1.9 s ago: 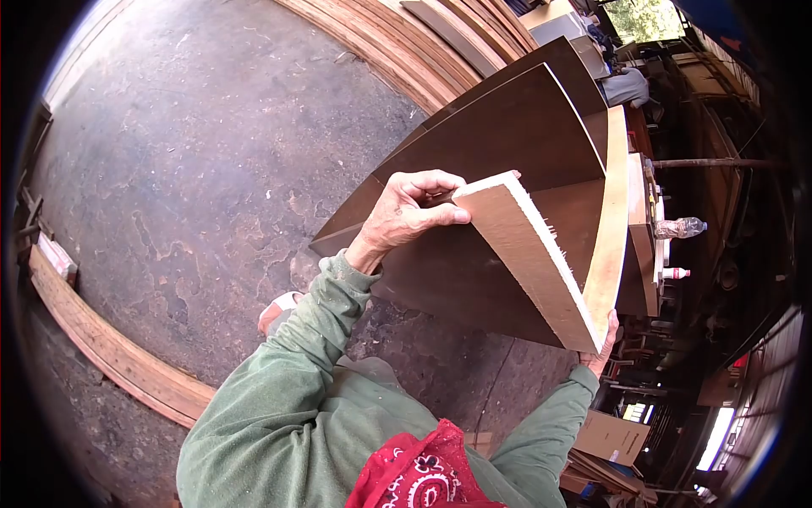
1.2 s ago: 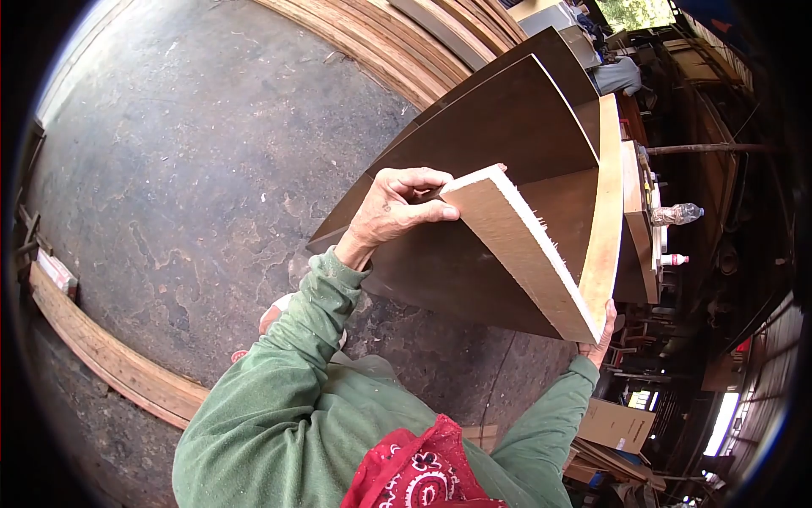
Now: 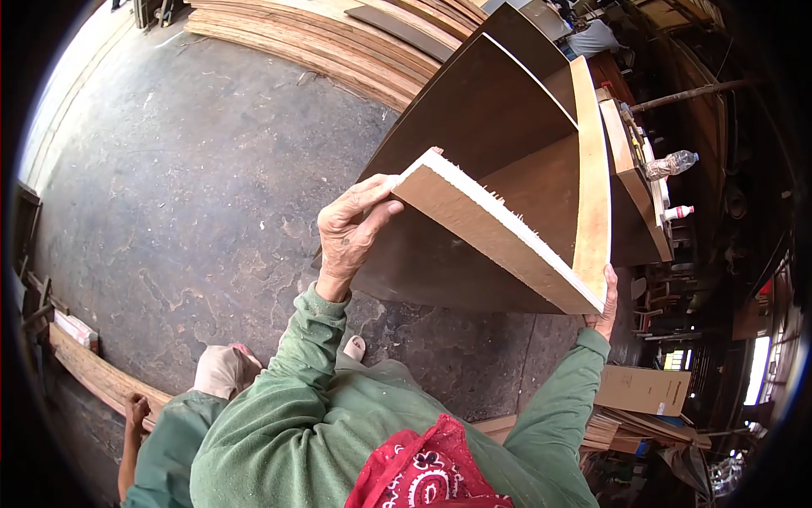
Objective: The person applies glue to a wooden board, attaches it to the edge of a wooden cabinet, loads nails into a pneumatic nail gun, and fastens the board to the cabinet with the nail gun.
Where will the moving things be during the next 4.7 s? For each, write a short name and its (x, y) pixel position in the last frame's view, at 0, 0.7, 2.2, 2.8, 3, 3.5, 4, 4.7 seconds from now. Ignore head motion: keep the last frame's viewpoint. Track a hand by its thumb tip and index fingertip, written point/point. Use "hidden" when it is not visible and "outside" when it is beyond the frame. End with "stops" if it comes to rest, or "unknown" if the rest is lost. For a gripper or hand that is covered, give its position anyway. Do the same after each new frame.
left hand: (395, 210)/(390, 185) (419, 207)/(408, 142) (563, 303)/(581, 287) (590, 314)/(597, 281) (625, 276)/(593, 258) (618, 284)/(596, 259) (574, 318)/(589, 299) (574, 315)/(589, 297)
right hand: (612, 269)/(598, 259) (610, 269)/(596, 259) (617, 276)/(594, 257) (623, 283)/(603, 274) (612, 267)/(588, 252) (625, 299)/(610, 271) (620, 283)/(607, 244) (611, 272)/(589, 253)

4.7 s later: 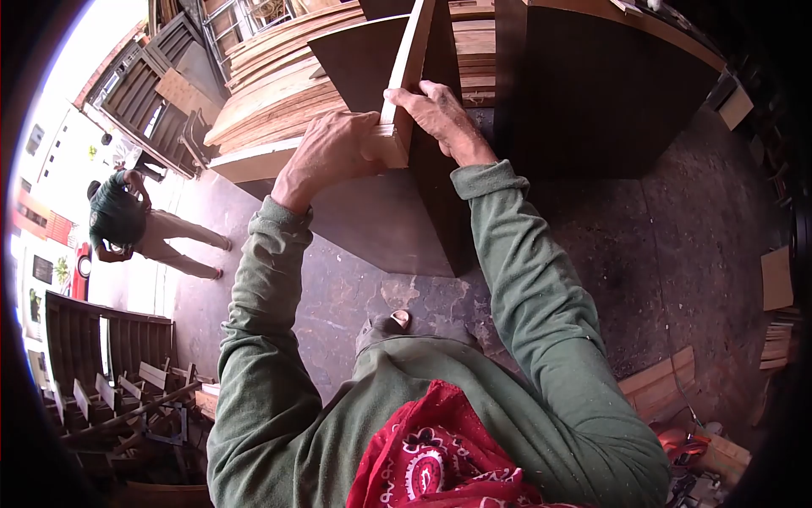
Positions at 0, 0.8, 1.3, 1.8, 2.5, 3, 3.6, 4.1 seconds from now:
left hand: (377, 168)/(372, 138) (387, 163)/(373, 120) (506, 156)/(499, 72) (498, 282)/(498, 270) (623, 210)/(616, 213) (642, 214)/(635, 218) (664, 174)/(659, 178) (683, 154)/(678, 157)
right hand: (391, 92)/(406, 97) (389, 88)/(404, 101) (514, 163)/(516, 180) (555, 303)/(551, 308) (624, 339)/(616, 347) (699, 280)/(695, 283) (713, 217)/(710, 223) (722, 236)/(718, 242)

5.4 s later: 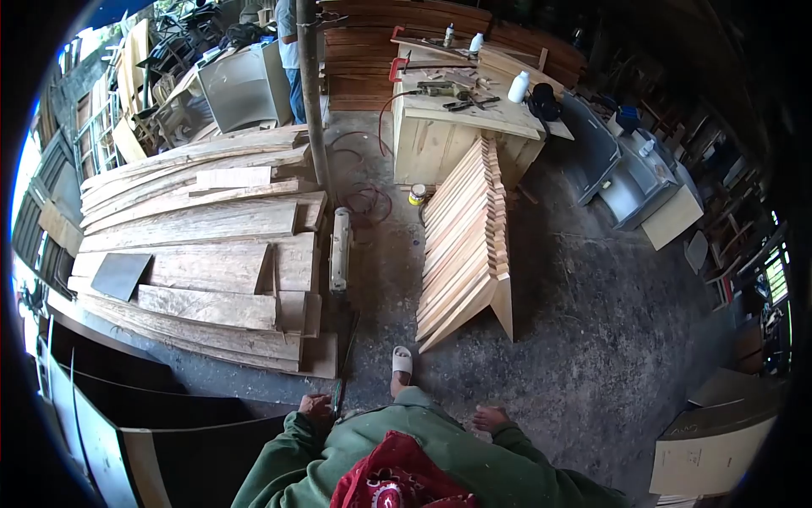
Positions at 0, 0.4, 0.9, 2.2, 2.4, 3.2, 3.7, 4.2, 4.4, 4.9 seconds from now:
gold pneumatic nail gun: (439, 88) (439, 88) (439, 88) (439, 85) (435, 85) (356, 98) (326, 127) (327, 137) (330, 137) (403, 88)
left hand: (330, 403)/(331, 401) (341, 364)/(342, 359) (339, 249)/(341, 253) (368, 176)/(367, 183) (369, 147)/(364, 152) (363, 130)/(346, 120) (346, 160)/(329, 158) (355, 177)/(354, 183) (359, 187)/(364, 191) (378, 136)/(376, 136)
right hand: (481, 405)/(475, 411) (455, 271)/(452, 277) (452, 134)/(449, 138) (445, 86)/(444, 91) (441, 84)/(438, 88) (359, 92)/(359, 103) (323, 119)/(328, 132) (321, 129)/(328, 141) (324, 130)/(331, 141) (409, 86)/(408, 96)

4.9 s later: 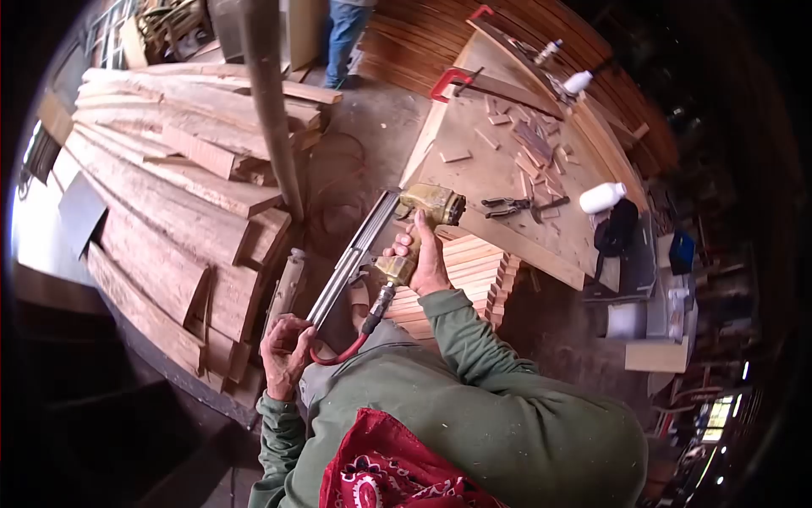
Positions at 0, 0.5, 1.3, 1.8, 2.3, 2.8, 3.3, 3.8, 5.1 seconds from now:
gold pneumatic nail gun: (400, 235) (506, 205) (506, 158) (502, 166) (505, 166) (501, 165) (496, 165) (487, 179) (488, 171)
left hand: (312, 332)/(308, 330) (415, 244)/(412, 229) (426, 161)/(428, 153) (425, 171)/(425, 163) (428, 174)/(425, 164) (421, 172)/(419, 165) (400, 162)/(400, 156) (424, 163)/(422, 162) (432, 169)/(424, 166)
right hand: (423, 211)/(413, 230) (508, 201)/(503, 205) (509, 168)/(508, 173) (501, 180)/(497, 182) (509, 167)/(507, 173) (490, 176)/(496, 171) (496, 170)/(497, 177) (544, 180)/(547, 186) (545, 152)/(558, 147)

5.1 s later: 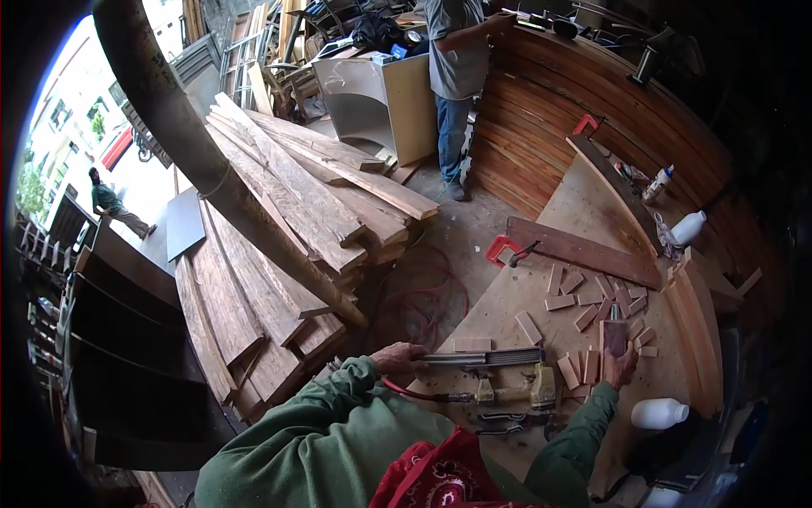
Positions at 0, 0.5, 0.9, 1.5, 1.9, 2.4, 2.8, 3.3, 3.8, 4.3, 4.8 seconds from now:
gold pneumatic nail gun: (507, 377) (492, 372) (491, 376) (500, 379) (512, 378) (514, 393) hidden hidden hidden hidden hidden
left hand: (427, 368)/(429, 357) (409, 370)/(413, 360) (375, 321)/(381, 313) (371, 312)/(373, 302) (376, 285)/(375, 278) (375, 247)/(369, 251) (377, 162)/(373, 161) (386, 70)/(379, 65) (391, 58)/(390, 56) stops
right hand: (606, 350)/(629, 342) (524, 374)/(522, 384) (495, 369)/(501, 381) (508, 386)/(524, 383) (524, 388)/(539, 388) (545, 392)/(549, 400) (580, 261)/(586, 268) (448, 169)/(452, 171) (467, 238)/(468, 245) (471, 214)/(474, 221) (471, 209)/(473, 218)

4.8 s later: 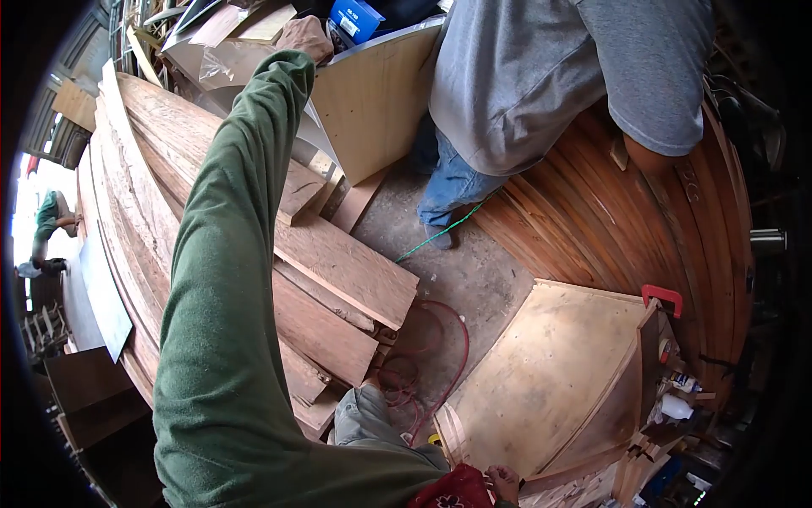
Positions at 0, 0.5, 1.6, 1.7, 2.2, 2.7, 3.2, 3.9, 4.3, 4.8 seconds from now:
silver strip of nails: hidden hidden hidden (307, 28) (462, 237) (509, 320) (508, 323) (495, 402) (502, 408) (514, 431)
dark gray stack of nail strips: hidden hidden hidden (307, 28) (462, 237) (504, 321) (460, 300) hidden hidden hidden
left hand: (321, 44)/(315, 39) (320, 32)/(312, 28) (296, 37)/(288, 42) (294, 33)/(292, 40) (439, 271)/(437, 268) (475, 356)/(475, 346) (441, 322)/(442, 302) (317, 21)/(313, 15) (320, 38)/(310, 34) (448, 268)/(450, 255)
right hand: (489, 470)/(488, 469) (483, 475)/(484, 473) (488, 468)/(487, 466) (489, 463)/(488, 462) (478, 281)/(486, 262) (500, 348)/(487, 328) (508, 332)/(494, 318) (496, 405)/(487, 405) (503, 411)/(495, 410) (511, 446)/(507, 438)

